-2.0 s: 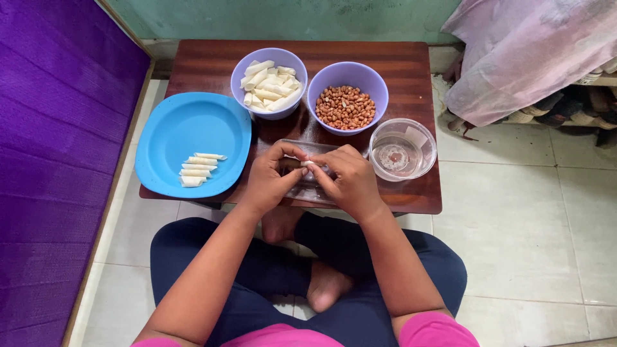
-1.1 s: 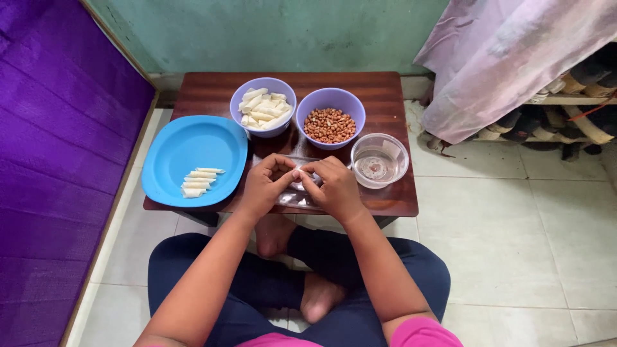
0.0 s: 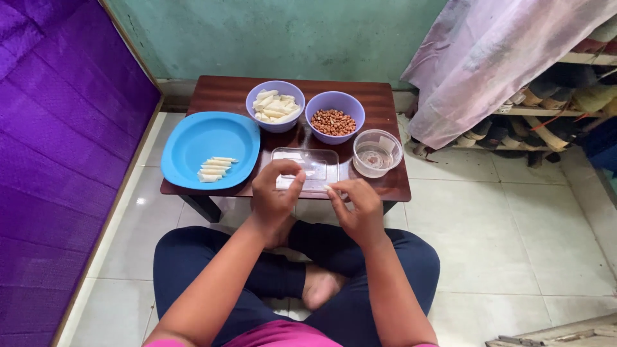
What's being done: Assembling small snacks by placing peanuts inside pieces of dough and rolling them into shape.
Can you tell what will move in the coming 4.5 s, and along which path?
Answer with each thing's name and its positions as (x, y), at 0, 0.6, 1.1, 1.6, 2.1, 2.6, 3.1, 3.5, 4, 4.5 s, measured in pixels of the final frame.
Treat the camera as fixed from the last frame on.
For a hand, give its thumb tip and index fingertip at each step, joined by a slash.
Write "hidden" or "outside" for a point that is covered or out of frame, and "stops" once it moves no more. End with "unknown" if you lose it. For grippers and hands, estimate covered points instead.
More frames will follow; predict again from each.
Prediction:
small rolled dough snack: (328, 188) (299, 245) (285, 280) (269, 290) (250, 280) (248, 286) (250, 254) (245, 206) (227, 154) (220, 141)
left hand: (305, 173)/(301, 169) (298, 244)/(295, 227) (286, 274)/(286, 243) (277, 290)/(279, 248) (267, 280)/(262, 244) (267, 280)/(264, 257) (267, 251)/(263, 235) (257, 214)/(257, 203) (227, 161)/(231, 154) (220, 148)/(222, 141)
right hand: (328, 189)/(329, 185) (299, 246)/(300, 244) (286, 287)/(284, 279) (269, 309)/(272, 307) (261, 298)/(257, 289) (261, 290)/(257, 288) (261, 258)/(259, 257) (258, 210)/(256, 206) (243, 164)/(240, 157) (236, 149)/(233, 142)

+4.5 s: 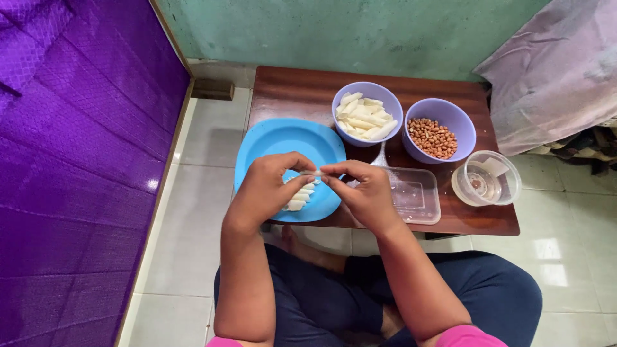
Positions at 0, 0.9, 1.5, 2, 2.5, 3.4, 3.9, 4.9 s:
small rolled dough snack: (312, 174) (296, 167) (298, 173) (298, 176) (303, 177) stops
left hand: (309, 181)/(314, 173) (288, 169)/(295, 168) (285, 171)/(299, 171) (278, 175)/(297, 168) (292, 174)/(308, 165) (380, 215)/(391, 201) (377, 204)/(384, 188) (380, 180)/(369, 138)
right hand: (324, 179)/(323, 171) (314, 169)/(309, 167) (316, 176)/(309, 174) (320, 180)/(309, 175) (330, 191)/(322, 186) (436, 237)/(431, 229) (454, 230)/(452, 220) (387, 149)/(377, 133)

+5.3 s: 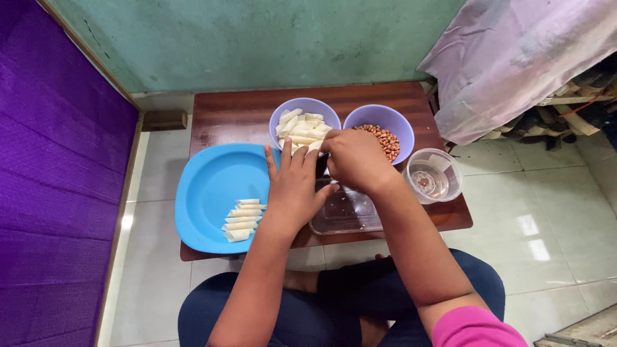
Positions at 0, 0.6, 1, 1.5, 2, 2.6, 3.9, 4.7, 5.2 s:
curled pale dough piece: hidden (332, 168) (352, 199) (363, 205) (367, 202) (320, 135) hidden hidden hidden
thin pale dough wrapper: hidden hidden hidden hidden hidden hidden (308, 133) (336, 190) (343, 203)
left hand: (333, 190)/(315, 153) (337, 190)/(333, 177) (351, 206)/(352, 191) (357, 212)/(362, 202) (354, 199)/(354, 205) (312, 179)/(300, 143) (314, 167)/(302, 148) (331, 181)/(325, 181) (341, 202)/(335, 195)
right hand: (336, 156)/(327, 158) (346, 180)/(343, 179) (354, 211)/(357, 192) (369, 209)/(364, 206) (362, 209)/(363, 195) (328, 141)/(319, 134) (312, 137)/(312, 130) (335, 201)/(339, 186) (344, 212)/(348, 206)

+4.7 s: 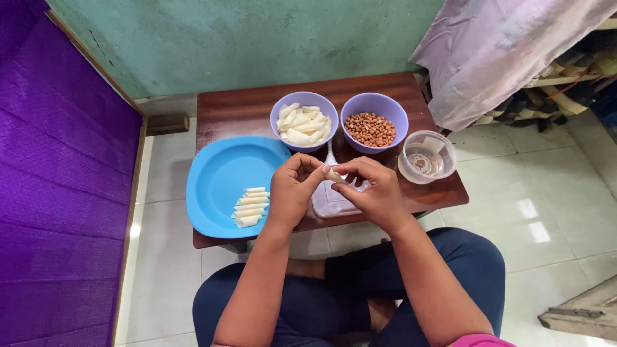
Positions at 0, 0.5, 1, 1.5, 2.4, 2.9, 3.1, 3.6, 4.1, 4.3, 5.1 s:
thin pale dough wrapper: (333, 175) (340, 188) (345, 188) (340, 188) (346, 191) (347, 189) (352, 189) (354, 189) (351, 190) (348, 189) (348, 185)
left hand: (327, 167)/(322, 168) (338, 187)/(332, 181) (340, 187)/(333, 180) (335, 191)/(336, 180) (325, 202)/(341, 179) (328, 200)/(351, 189) (337, 195)/(358, 182) (349, 192)/(352, 185) (345, 192)/(343, 190) (343, 190)/(339, 190) (347, 185)/(344, 179)
right hand: (333, 186)/(335, 171) (342, 196)/(345, 189) (346, 194)/(343, 187) (344, 198)/(346, 197) (362, 183)/(356, 197) (359, 189)/(357, 188) (362, 188)/(359, 188) (359, 188)/(358, 188) (357, 183)/(355, 182) (354, 184)/(350, 182) (361, 190)/(359, 188)

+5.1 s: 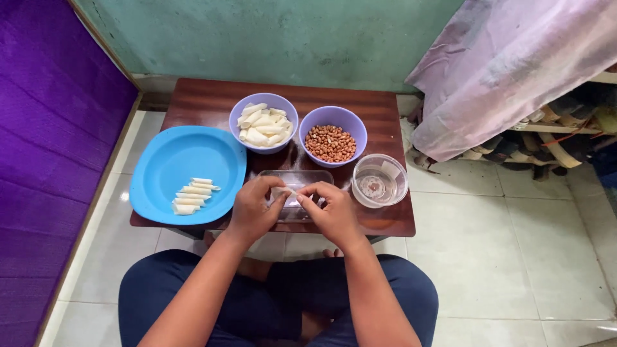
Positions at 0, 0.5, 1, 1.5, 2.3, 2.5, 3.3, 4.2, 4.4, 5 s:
left hand: (289, 192)/(284, 186) (284, 196)/(285, 185) (273, 196)/(286, 187) (282, 195)/(286, 183) (282, 200)/(284, 185) (285, 201)/(288, 183) (286, 202)/(293, 186) (285, 203)/(294, 183) stops
right hand: (299, 200)/(297, 197) (302, 201)/(299, 197) (304, 202)/(301, 198) (303, 203)/(302, 199) (298, 199)/(301, 177) (298, 201)/(300, 179) (295, 203)/(294, 185) stops

